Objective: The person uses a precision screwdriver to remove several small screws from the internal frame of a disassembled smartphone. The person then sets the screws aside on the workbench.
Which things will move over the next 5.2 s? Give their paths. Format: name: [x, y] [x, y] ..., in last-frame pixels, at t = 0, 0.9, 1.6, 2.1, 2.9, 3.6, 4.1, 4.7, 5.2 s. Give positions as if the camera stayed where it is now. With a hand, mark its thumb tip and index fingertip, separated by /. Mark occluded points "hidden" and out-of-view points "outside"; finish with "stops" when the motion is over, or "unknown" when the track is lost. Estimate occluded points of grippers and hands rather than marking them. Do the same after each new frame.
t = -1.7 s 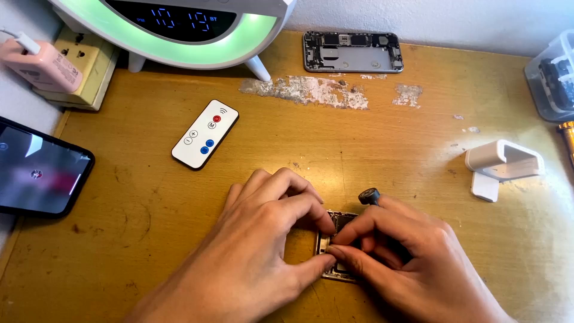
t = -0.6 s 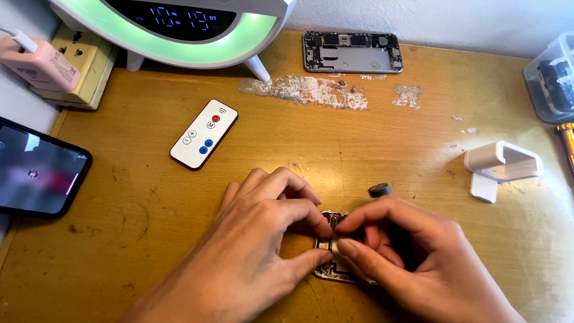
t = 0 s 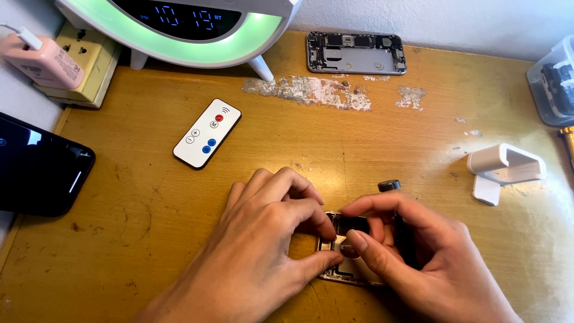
black precision screwdriver: [403, 233] [394, 243] [396, 241] [396, 241] [395, 242] [397, 239] [410, 231] [385, 180] [352, 184]
left hand: [343, 262]/[330, 240] [342, 261]/[332, 233] [344, 258]/[333, 232] [343, 260]/[334, 233] [344, 259]/[333, 233] [345, 256]/[334, 234] [343, 233]/[332, 224] [246, 263]/[258, 255] [253, 265]/[260, 251]
right hand: [353, 238]/[342, 217] [326, 269]/[332, 223] [340, 270]/[334, 219] [336, 267]/[332, 220] [333, 266]/[334, 221] [342, 268]/[338, 219] [408, 233]/[382, 186] [347, 176]/[448, 124] [319, 187]/[374, 144]

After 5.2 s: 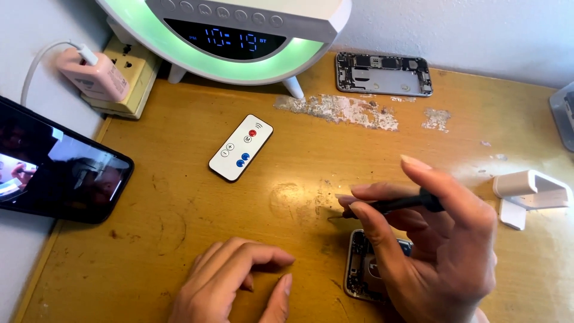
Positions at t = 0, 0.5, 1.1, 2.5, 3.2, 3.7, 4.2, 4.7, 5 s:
black precision screwdriver: [391, 205] [420, 222] [421, 228] [434, 250] [431, 250] [431, 253] [436, 318] [440, 313] [443, 313]
opened smartphone housing with round logo recess: [395, 267] [404, 270] [408, 274] [408, 274] [408, 274] [408, 274] [420, 270] stops
left hand: [285, 279]/[293, 265] [347, 295]/[346, 267] [352, 288]/[343, 266] [346, 273]/[349, 279] [346, 272]/[346, 280] [351, 272]/[346, 280] [355, 276]/[366, 269] [371, 305]/[365, 268] [371, 303]/[363, 268]
right hand: [356, 206]/[415, 168] [384, 213]/[450, 178] [387, 226]/[452, 178] [405, 252]/[469, 185] [402, 256]/[462, 191] [400, 257]/[461, 195] [507, 290]/[410, 290] [390, 276]/[370, 223] [388, 271]/[358, 221]

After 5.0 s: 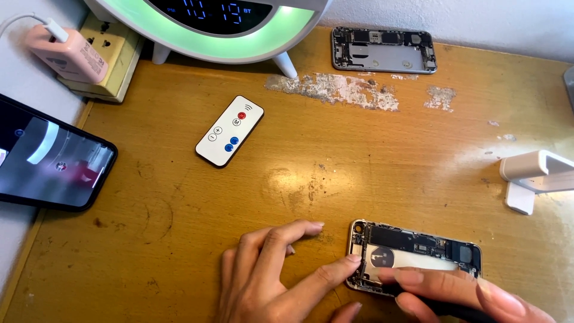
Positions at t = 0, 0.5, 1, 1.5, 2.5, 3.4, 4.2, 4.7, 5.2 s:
black precision screwdriver: [439, 307] [439, 306] [438, 309] [445, 313] [438, 321] hidden hidden [443, 302] [443, 298]
left hand: [364, 295]/[357, 258] [363, 295]/[357, 258] [369, 302]/[370, 260] [370, 294]/[356, 269] [368, 287]/[363, 296] [367, 295]/[351, 280] [358, 287]/[351, 294] [366, 295]/[354, 275] [363, 294]/[354, 274]
right hand: [381, 262]/[350, 209] [382, 242]/[326, 205] [403, 251]/[321, 233] [534, 282]/[412, 284] [531, 298]/[411, 300] unknown

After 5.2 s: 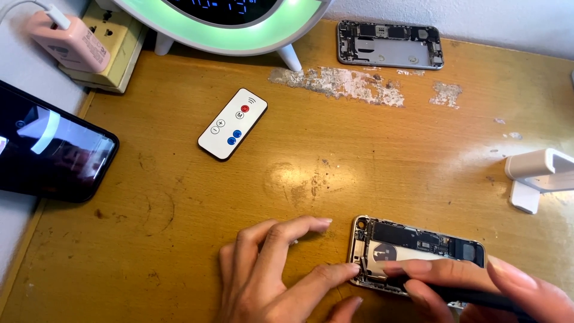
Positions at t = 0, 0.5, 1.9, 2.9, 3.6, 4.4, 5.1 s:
black precision screwdriver: [448, 293] [453, 291] [459, 301] [460, 291] [465, 289] [478, 230] [479, 268]
left hand: [365, 289]/[356, 269] [376, 306]/[373, 257] [366, 281]/[369, 271] [376, 299]/[374, 253] [377, 316]/[378, 247] [363, 292]/[383, 255] [367, 294]/[381, 259]
right hand: [449, 166]/[307, 202] [420, 127]/[263, 176] [472, 160]/[326, 201] [450, 173]/[359, 178] [463, 273]/[460, 255] [482, 210]/[510, 165] [452, 259]/[529, 212]

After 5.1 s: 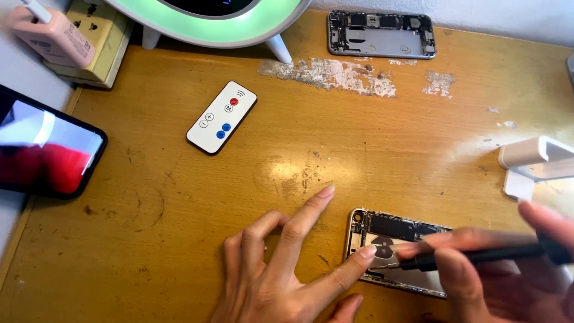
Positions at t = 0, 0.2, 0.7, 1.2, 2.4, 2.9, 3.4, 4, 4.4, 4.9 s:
black precision screwdriver: [471, 257] [470, 267] [465, 272] [465, 261] [463, 258] [458, 231] [456, 223] [455, 222] [457, 224] [451, 249]
left hand: [359, 285]/[373, 250] [360, 283]/[374, 249] [358, 284]/[374, 251] [356, 286]/[373, 251] [352, 286]/[376, 245] [356, 291]/[369, 248] [365, 292]/[371, 252] [364, 290]/[377, 251] [365, 290]/[364, 247] [362, 281]/[345, 278]
right hand: [443, 249]/[520, 200] [439, 266]/[517, 219] [438, 272]/[514, 211] [440, 257]/[511, 214] [436, 251]/[507, 213] [446, 212]/[498, 167] [452, 202]/[495, 162] [449, 199]/[489, 159] [452, 204]/[498, 164] [439, 237]/[499, 189]

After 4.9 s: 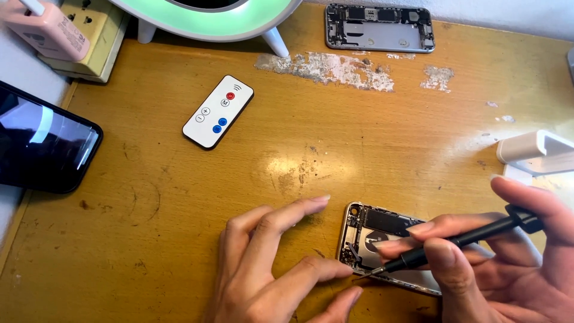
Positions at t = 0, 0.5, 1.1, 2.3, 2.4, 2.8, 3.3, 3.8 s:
black precision screwdriver: [448, 244] [443, 245] [443, 247] [447, 248] [459, 251] [457, 227] [450, 222] [447, 221]
left hand: [359, 276]/[342, 273] [354, 271]/[346, 274] [349, 269]/[343, 275] [361, 279]/[346, 255] [360, 279]/[348, 249] [357, 281]/[362, 251] [345, 302]/[361, 244] [340, 297]/[361, 258]
right hand: [437, 232]/[498, 184] [427, 234]/[488, 185] [425, 240]/[486, 189] [428, 245]/[490, 191] [441, 247]/[510, 192] [452, 210]/[505, 168] [453, 204]/[488, 155] [448, 199]/[478, 151]

